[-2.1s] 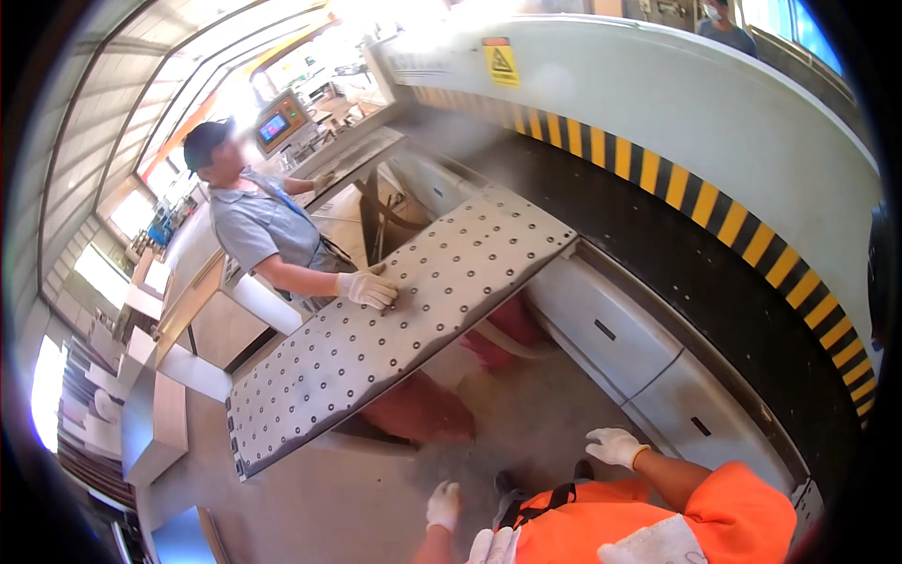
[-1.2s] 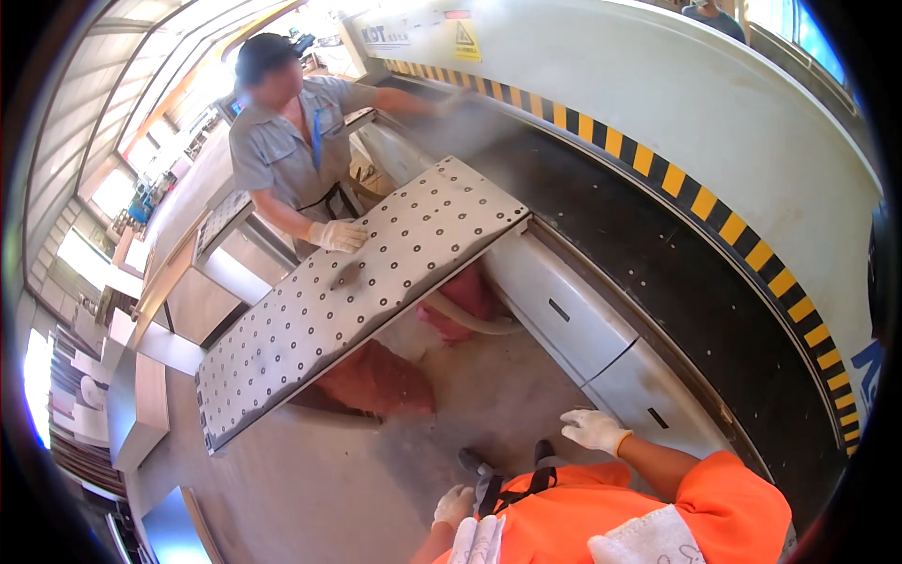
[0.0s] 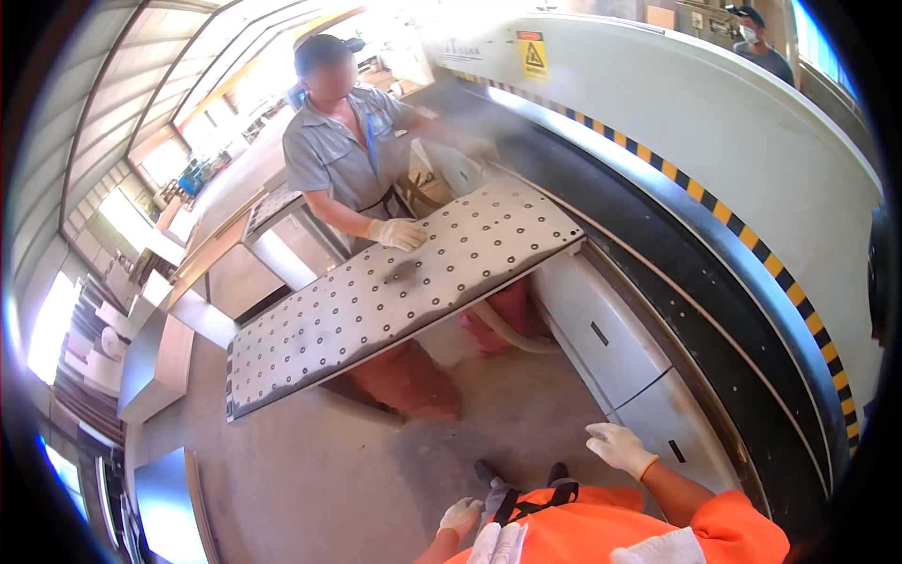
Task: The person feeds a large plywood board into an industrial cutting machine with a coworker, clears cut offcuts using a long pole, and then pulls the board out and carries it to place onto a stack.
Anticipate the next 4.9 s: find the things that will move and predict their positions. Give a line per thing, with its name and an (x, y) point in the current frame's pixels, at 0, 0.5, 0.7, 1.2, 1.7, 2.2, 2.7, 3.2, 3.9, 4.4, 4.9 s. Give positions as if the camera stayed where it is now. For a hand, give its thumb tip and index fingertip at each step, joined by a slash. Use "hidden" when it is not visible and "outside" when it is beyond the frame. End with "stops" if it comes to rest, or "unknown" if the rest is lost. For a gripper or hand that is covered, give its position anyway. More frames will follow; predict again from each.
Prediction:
large dark TRX plywood board: (705, 233) (705, 233) (705, 233) (609, 259) (532, 340) (427, 378) (368, 400) (349, 403) (346, 399) (331, 404) (359, 416)
left hand: (479, 504)/(476, 501) (480, 502)/(477, 499) (468, 492)/(466, 489) (408, 507)/(410, 507) (426, 475)/(447, 478) (398, 523)/(410, 527) outside outside outside outside outside/(369, 563)
right hand: (591, 441)/(591, 428) (555, 457)/(553, 440) (542, 464)/(540, 446) (622, 465)/(649, 438) (525, 553)/(545, 535) outside outside outside outside outside outside

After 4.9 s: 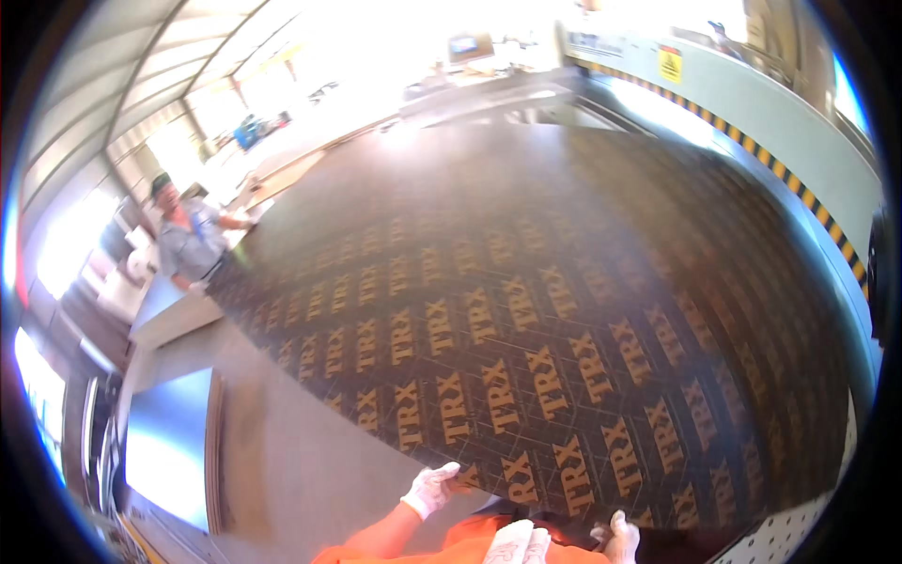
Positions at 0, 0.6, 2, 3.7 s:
large dark TRX plywood board: (507, 261) (536, 271) (546, 267) (537, 271)
left hand: (456, 467)/(459, 466) (468, 474)/(476, 475) (622, 373)/(599, 350) (674, 374)/(649, 348)
right hand: (620, 508)/(602, 520) (653, 484)/(634, 506) (702, 336)/(705, 320) (783, 204)/(781, 206)

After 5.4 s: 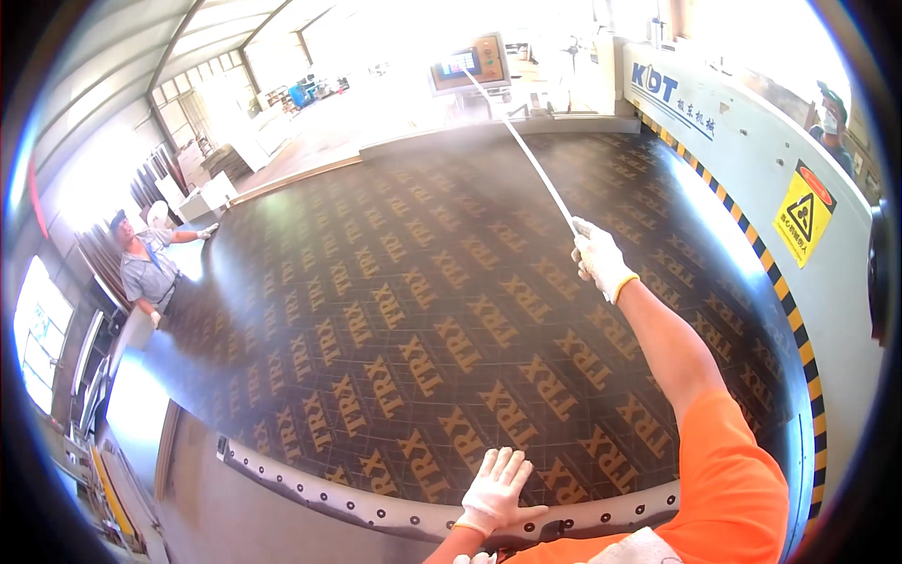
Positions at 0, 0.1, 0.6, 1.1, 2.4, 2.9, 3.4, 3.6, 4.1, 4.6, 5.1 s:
large dark TRX plywood board: (451, 289) (450, 289) (450, 287) (455, 290) (359, 326) (371, 332) (367, 334) (363, 337) (377, 356) (373, 347) (347, 326)
long thin white pole: (527, 152) (524, 149) (529, 151) (551, 152) hidden hidden hidden hidden hidden hidden hidden
left hand: (544, 503)/(527, 464) (544, 504)/(527, 464) (544, 502)/(526, 464) (544, 502)/(526, 463) (540, 498)/(526, 453) (539, 497)/(525, 452) (538, 497)/(525, 452) (539, 496)/(526, 453) (388, 456)/(369, 427) (373, 450)/(357, 421) (377, 452)/(359, 423)
right hand: (582, 241)/(575, 223) (578, 236)/(570, 219) (579, 238)/(572, 222) (599, 245)/(595, 230) unknown

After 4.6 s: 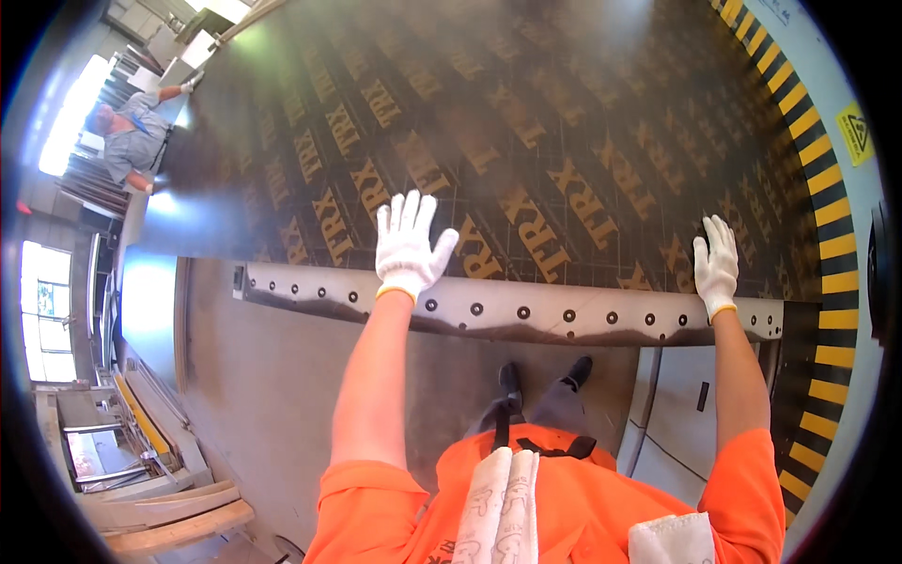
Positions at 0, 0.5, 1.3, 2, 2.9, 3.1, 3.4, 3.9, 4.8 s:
large dark TRX plywood board: (458, 92) (423, 69) (395, 67) (419, 62) (411, 62) (407, 61) (410, 60) (434, 66) (596, 77)
right hand: (703, 239)/(710, 221) (702, 241)/(710, 223) (702, 240)/(711, 223) (702, 241)/(710, 224) (703, 196)/(717, 178) (705, 177)/(718, 159) (706, 169)/(718, 154) (705, 173)/(720, 155) (722, 255)/(746, 234)

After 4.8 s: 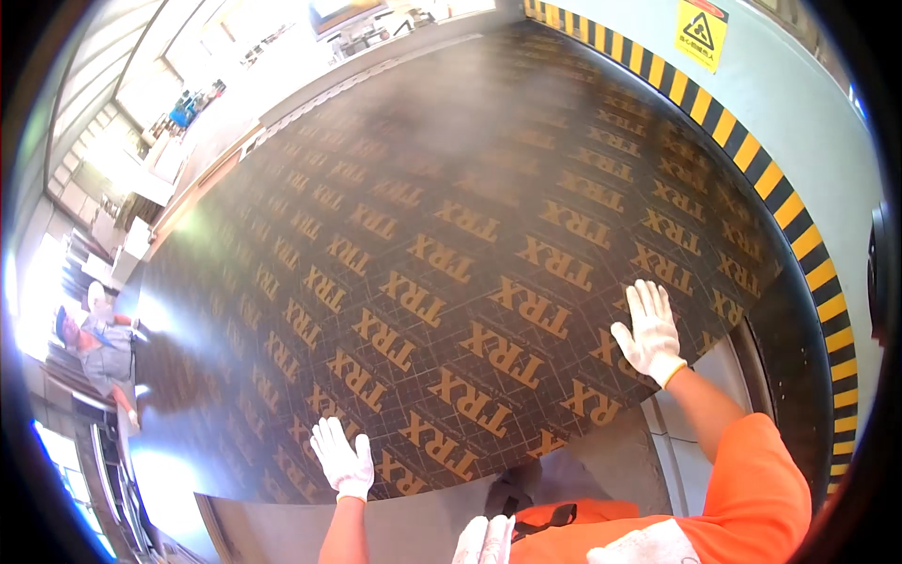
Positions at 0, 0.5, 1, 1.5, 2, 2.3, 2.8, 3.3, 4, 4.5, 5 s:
large dark TRX plywood board: (423, 254) (351, 278) (386, 312) (417, 295) (327, 264) (284, 245) (271, 250) (460, 243) (601, 271) (658, 299) (695, 329)
left hand: (363, 439)/(331, 420) (327, 496)/(328, 495) (337, 468)/(344, 461) (315, 482)/(338, 479) (294, 477)/(322, 488) (307, 459)/(329, 462) (295, 453)/(311, 454) (342, 437)/(356, 437) (510, 472)/(498, 475) (505, 472)/(493, 469) outside
right hand: (619, 327)/(636, 288) (665, 373)/(686, 365) (615, 389)/(619, 378) (626, 418)/(624, 415) (503, 499)/(498, 486) (508, 502)/(501, 487) (495, 527)/(485, 520) (731, 538)/(749, 529) (770, 546)/(764, 548) (754, 562)/outside outside

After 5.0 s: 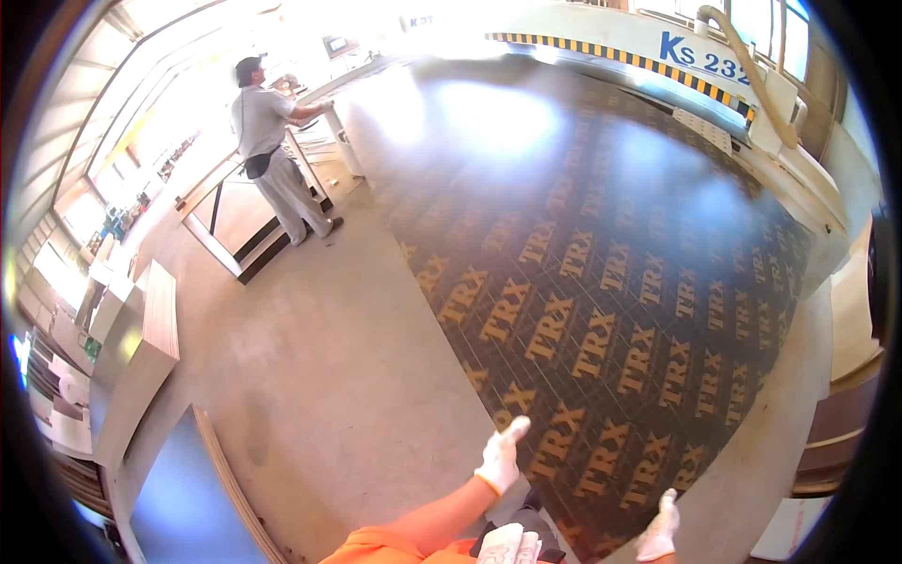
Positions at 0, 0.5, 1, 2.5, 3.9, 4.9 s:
large dark TRX plywood board: (571, 211) (419, 203) (360, 180) (298, 161) (267, 156) (347, 102)
left hand: (524, 420)/(522, 421) (374, 385)/(383, 388) (297, 326)/(303, 333) (281, 245)/(287, 247) (274, 202)/(268, 197) (368, 122)/(358, 120)
right hand: (675, 489)/(656, 488) (472, 427)/(462, 423) (526, 360)/(516, 362) (333, 259)/(336, 260) (313, 211)/(316, 212) (435, 105)/(440, 103)

